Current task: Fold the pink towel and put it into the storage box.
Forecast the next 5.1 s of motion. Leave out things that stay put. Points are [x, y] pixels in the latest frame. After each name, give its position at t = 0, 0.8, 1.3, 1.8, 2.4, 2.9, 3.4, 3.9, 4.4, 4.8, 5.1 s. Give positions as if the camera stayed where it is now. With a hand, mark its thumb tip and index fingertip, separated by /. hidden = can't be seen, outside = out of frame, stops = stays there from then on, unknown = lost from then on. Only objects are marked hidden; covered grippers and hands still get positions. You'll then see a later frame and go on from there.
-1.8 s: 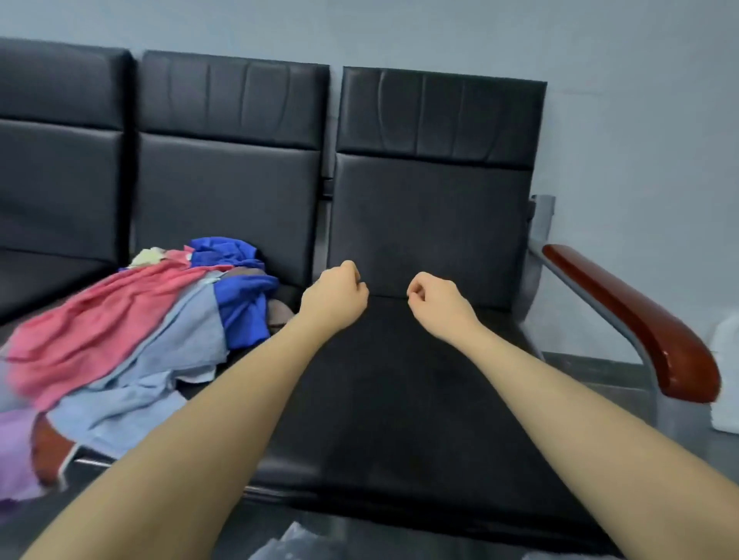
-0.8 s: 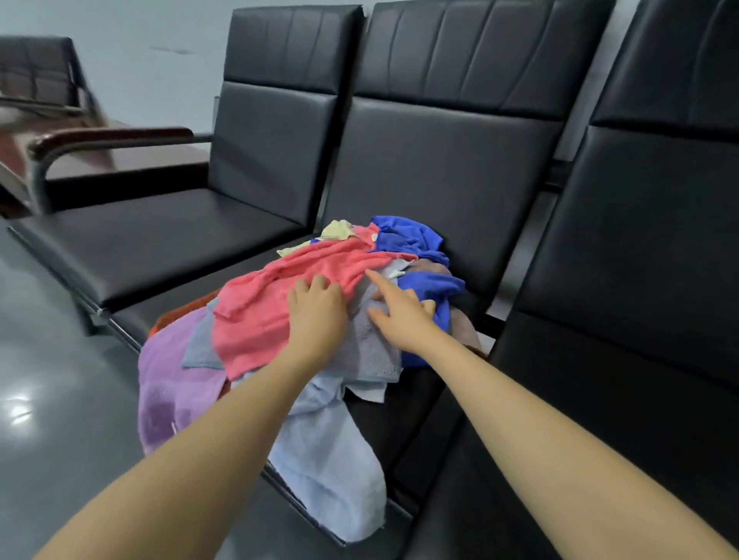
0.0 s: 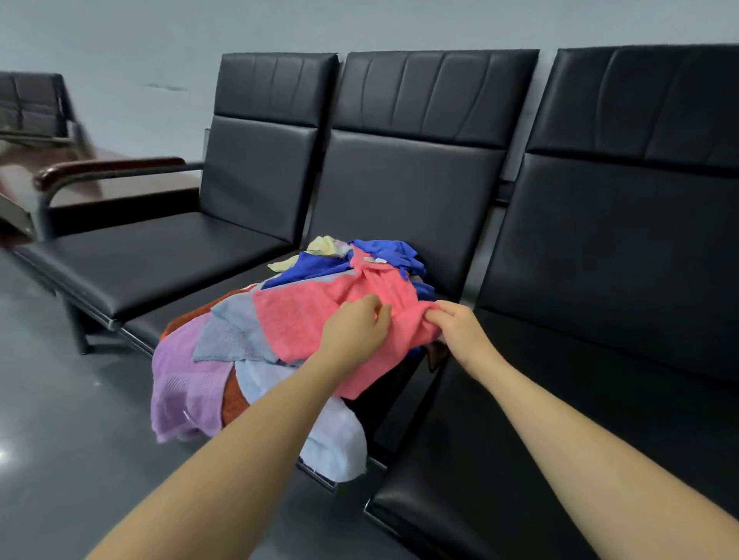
pink towel: [341, 309] [383, 343] [362, 340] [359, 363] [393, 362] [585, 325] [662, 444] [636, 446] [650, 438] [722, 401] outside
left hand: [386, 299]/[375, 314] [351, 290]/[352, 294] [329, 247]/[334, 260] [321, 320]/[315, 315] [334, 278]/[336, 278] [501, 158]/[506, 176] [578, 221]/[567, 222] [541, 269]/[560, 245] [510, 254]/[527, 244] [557, 213]/[572, 186] [574, 179]/[626, 166]
right hand: [418, 311]/[418, 318] [412, 317]/[416, 308] [376, 285]/[380, 266] [385, 325]/[395, 342] [474, 325]/[467, 311] [725, 243]/[722, 238] outside outside/[738, 312] outside outside outside

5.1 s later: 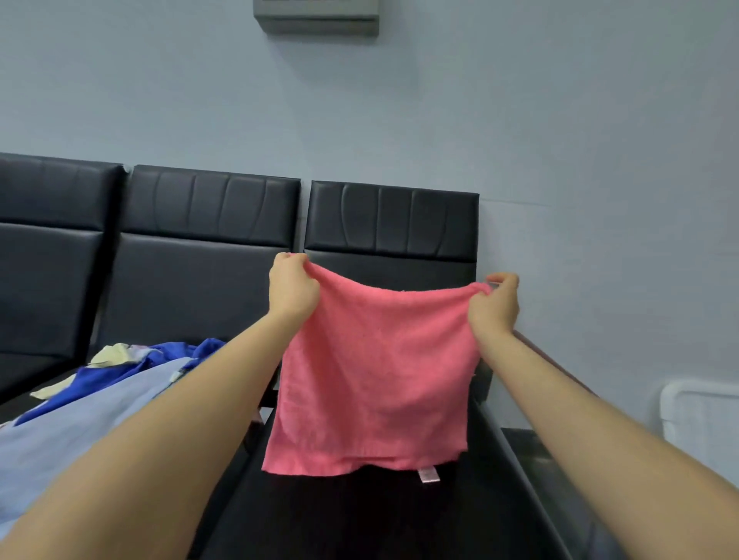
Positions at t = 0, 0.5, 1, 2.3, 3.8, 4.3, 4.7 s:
pink towel: [379, 375] [386, 376] [390, 369] [408, 377] [402, 393] [411, 345] [406, 385]
left hand: [297, 282]/[321, 272] [289, 264]/[304, 239] [290, 265]/[307, 244] [304, 283]/[317, 277] [305, 307]/[322, 310] [335, 288]/[338, 265] [314, 349]/[321, 348]
right hand: [487, 300]/[487, 279] [504, 271]/[490, 273] [516, 282]/[503, 264] [520, 298]/[512, 279] [519, 315]/[502, 310] [502, 302]/[488, 285] [501, 361]/[485, 352]

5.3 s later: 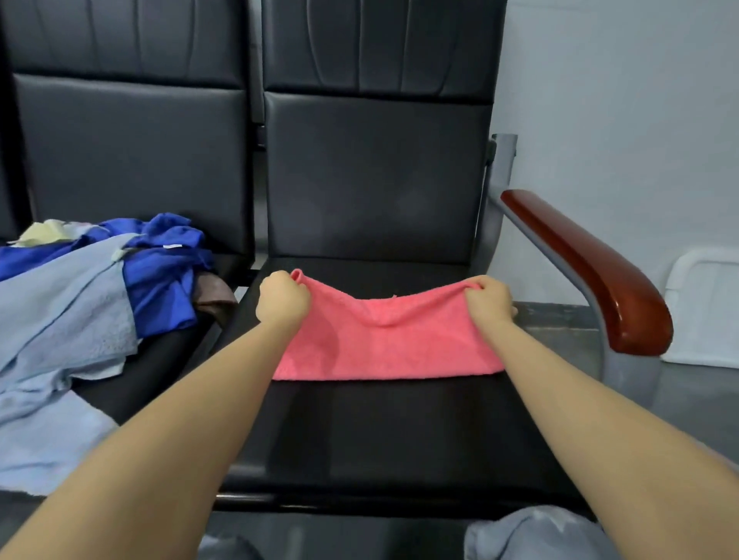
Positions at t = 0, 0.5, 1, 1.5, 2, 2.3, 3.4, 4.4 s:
pink towel: [390, 341] [382, 331] [374, 338] [369, 347] [353, 364] [394, 367] [388, 357] [382, 309]
left hand: [291, 281]/[292, 289] [284, 288]/[278, 297] [294, 322]/[261, 312] [280, 323]/[267, 317] [326, 280]/[314, 290] [415, 305]/[413, 321] [351, 331]/[330, 328] [352, 271]/[333, 270]
right hand: [476, 286]/[460, 285] [462, 280]/[464, 292] [393, 311]/[387, 292] [365, 339]/[369, 315] [358, 318]/[351, 315] [433, 307]/[425, 325] [410, 326]/[442, 336] [437, 259]/[440, 251]

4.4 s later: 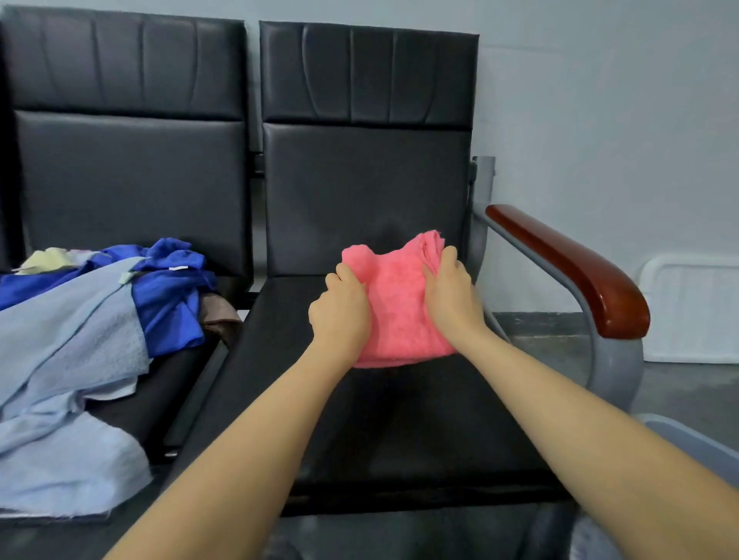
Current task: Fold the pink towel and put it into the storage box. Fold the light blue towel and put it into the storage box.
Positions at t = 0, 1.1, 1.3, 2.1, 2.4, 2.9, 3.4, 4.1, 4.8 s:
pink towel: [400, 306] outside outside outside outside outside hidden hidden hidden
light blue towel: [69, 335] [69, 335] [69, 335] [69, 335] [69, 335] [69, 335] [69, 335] [69, 335] [18, 359]
left hand: [361, 279]/[343, 280] outside outside outside outside outside [494, 278]/[484, 284] [149, 288]/[151, 296] [77, 331]/[78, 328]
right hand: [440, 264]/[441, 257] outside outside outside outside outside [567, 292]/[560, 300] [211, 274]/[207, 277] [116, 334]/[136, 316]

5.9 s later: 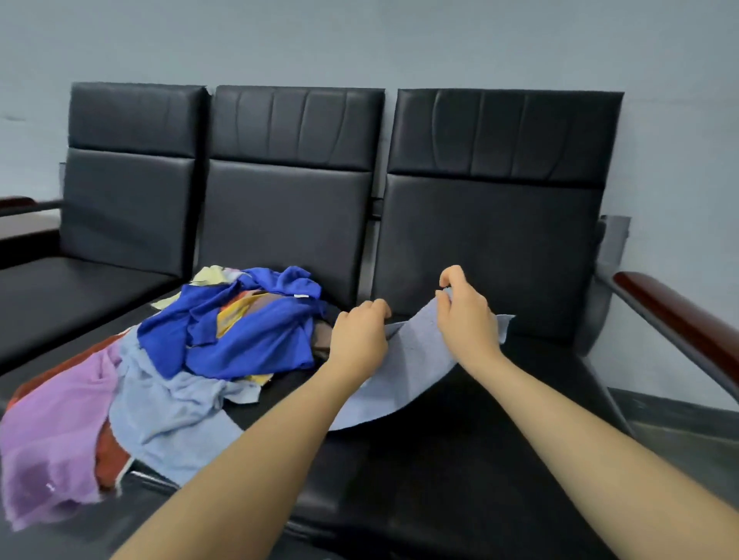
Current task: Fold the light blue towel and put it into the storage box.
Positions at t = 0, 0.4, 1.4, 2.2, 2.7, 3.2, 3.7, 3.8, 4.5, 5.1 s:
light blue towel: [410, 364] [439, 388] [499, 363] [499, 318] [509, 310] [490, 400] [474, 424] [474, 417] [460, 419] [451, 421]
left hand: [369, 322]/[383, 307] [495, 385]/[472, 363] [424, 332]/[434, 331] [395, 265]/[400, 258] [400, 255]/[406, 251] [391, 325]/[383, 333] [390, 372]/[382, 376] [384, 372]/[379, 371] [380, 397]/[360, 385] [406, 353]/[395, 337]
right hand: [449, 286]/[443, 287] [523, 349]/[495, 338] [547, 314]/[542, 317] [600, 274]/[581, 274] [614, 272]/[597, 262] [591, 356]/[570, 354] [543, 395]/[544, 404] [546, 386]/[546, 392] [456, 414]/[449, 392] [425, 418]/[424, 391]

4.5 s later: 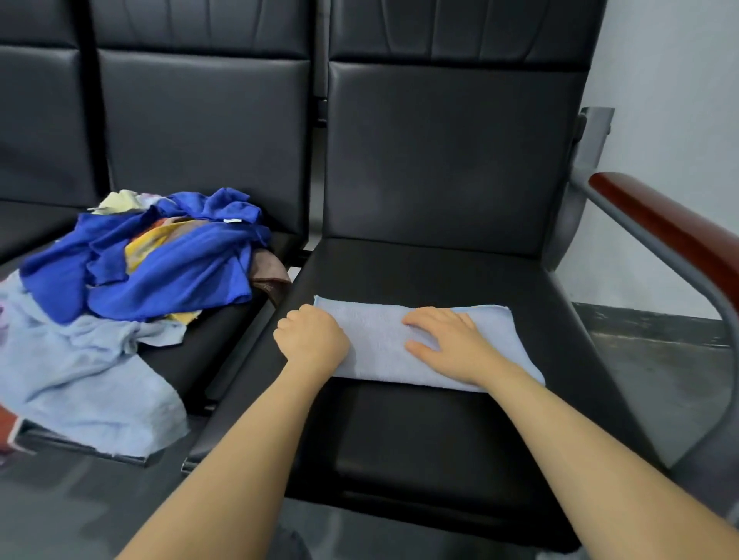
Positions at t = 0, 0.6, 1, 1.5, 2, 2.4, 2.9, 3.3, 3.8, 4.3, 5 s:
light blue towel: [404, 344] [391, 345] [434, 349] [465, 352] [462, 344] [490, 346] [497, 345] [470, 343] [470, 297] outside outside
left hand: [323, 327]/[301, 316] [346, 277]/[334, 259] [420, 292]/[419, 281] [438, 329]/[437, 319] [423, 331]/[410, 313] [457, 328]/[429, 303] [469, 342]/[448, 317] [433, 342]/[427, 301] [427, 334]/[424, 305] [685, 335]/[701, 294] outside
right hand: [407, 339]/[401, 317] [371, 346]/[373, 317] [462, 304]/[458, 319] [472, 341]/[472, 353] [483, 346]/[490, 353] [541, 351]/[535, 349] [548, 353]/[549, 338] [484, 336]/[523, 345] [493, 293]/[514, 296] outside outside

